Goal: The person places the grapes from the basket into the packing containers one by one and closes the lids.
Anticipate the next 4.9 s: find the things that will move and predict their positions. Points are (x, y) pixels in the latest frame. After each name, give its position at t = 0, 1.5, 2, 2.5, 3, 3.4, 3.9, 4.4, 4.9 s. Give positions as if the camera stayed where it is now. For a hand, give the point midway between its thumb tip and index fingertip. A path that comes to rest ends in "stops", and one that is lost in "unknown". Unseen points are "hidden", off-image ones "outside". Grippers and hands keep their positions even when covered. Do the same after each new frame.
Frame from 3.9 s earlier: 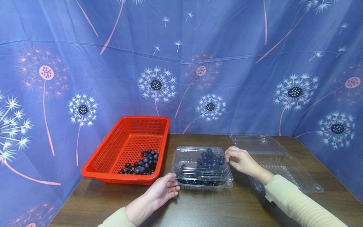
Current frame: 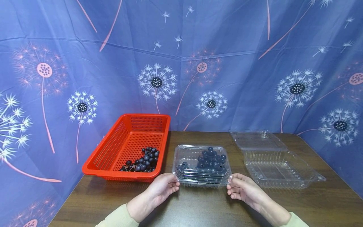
left hand: (180, 180) (178, 178) (178, 178) (178, 179) (178, 180) (177, 188) (178, 186) (168, 172) (155, 167)
right hand: (233, 184) (234, 183) (234, 184) (234, 184) (235, 181) (236, 176) (231, 169) (225, 167) (216, 176)

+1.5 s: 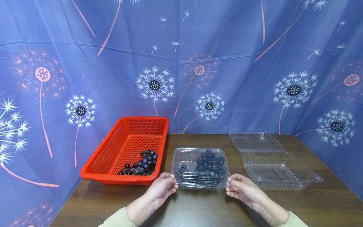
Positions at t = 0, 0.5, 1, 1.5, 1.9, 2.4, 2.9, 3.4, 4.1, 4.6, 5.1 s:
left hand: (177, 180) (177, 181) (177, 181) (177, 182) (176, 191) (177, 188) (167, 175) (153, 170) (141, 174) (138, 177) (141, 180)
right hand: (233, 184) (233, 185) (233, 185) (234, 182) (235, 177) (230, 170) (223, 169) (214, 177) (210, 180) stops

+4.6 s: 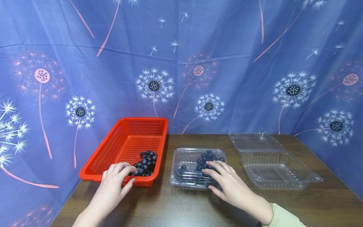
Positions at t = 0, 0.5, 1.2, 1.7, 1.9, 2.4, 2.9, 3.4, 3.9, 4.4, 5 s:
clear plastic clamshell container: (199, 168) (199, 169) (199, 167) (198, 163) (197, 161) (197, 156) (198, 150) (198, 146) (197, 143) (197, 140) (197, 138)
right hand: (209, 181) (209, 181) (208, 181) (207, 175) (206, 172) (206, 167) (206, 159) (207, 155) (206, 150) (206, 146) (206, 144)

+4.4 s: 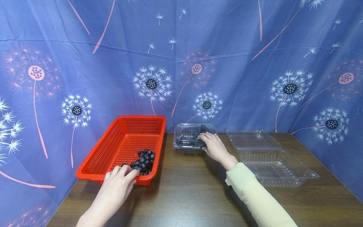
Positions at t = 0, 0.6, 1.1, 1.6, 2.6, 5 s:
right hand: (204, 145) (204, 143) (205, 143) (207, 140) (239, 134) (299, 158)

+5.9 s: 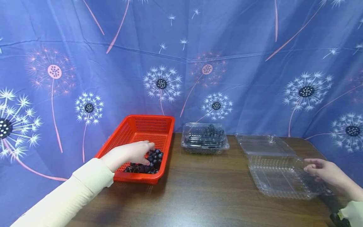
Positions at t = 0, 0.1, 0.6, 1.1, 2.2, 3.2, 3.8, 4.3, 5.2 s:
clear plastic clamshell container: (277, 165) (277, 165) (276, 166) (276, 167) (273, 168) (273, 166) (269, 164) (265, 159) (237, 161)
bunch of dark purple grapes: (153, 161) (153, 161) (153, 160) (152, 162) (152, 163) (146, 159) (141, 155) (141, 147) (148, 135)
left hand: (154, 158) (156, 158) (160, 160) (162, 162) (161, 162) (154, 158) (149, 149) (148, 143) (156, 132)
right hand: (311, 166) (310, 167) (312, 168) (314, 171) (313, 173) (315, 168) (312, 164) (307, 160) (275, 158)

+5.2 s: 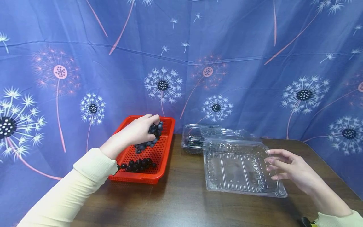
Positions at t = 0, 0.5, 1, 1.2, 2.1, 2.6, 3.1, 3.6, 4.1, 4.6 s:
clear plastic clamshell container: (237, 161) (222, 163) (214, 164) (211, 164) (208, 165) stops
bunch of dark purple grapes: (150, 135) (161, 133) (170, 132) (174, 133) (197, 148) (206, 161) (207, 169) (207, 179) (207, 187) (208, 189)
left hand: (158, 132) (166, 131) (175, 131) (180, 133) (201, 153) (209, 167) (210, 177) (209, 188) (206, 193) (206, 194)
right hand: (274, 159) (259, 162) (248, 165) (245, 168) (240, 173) (239, 175) (238, 175) stops

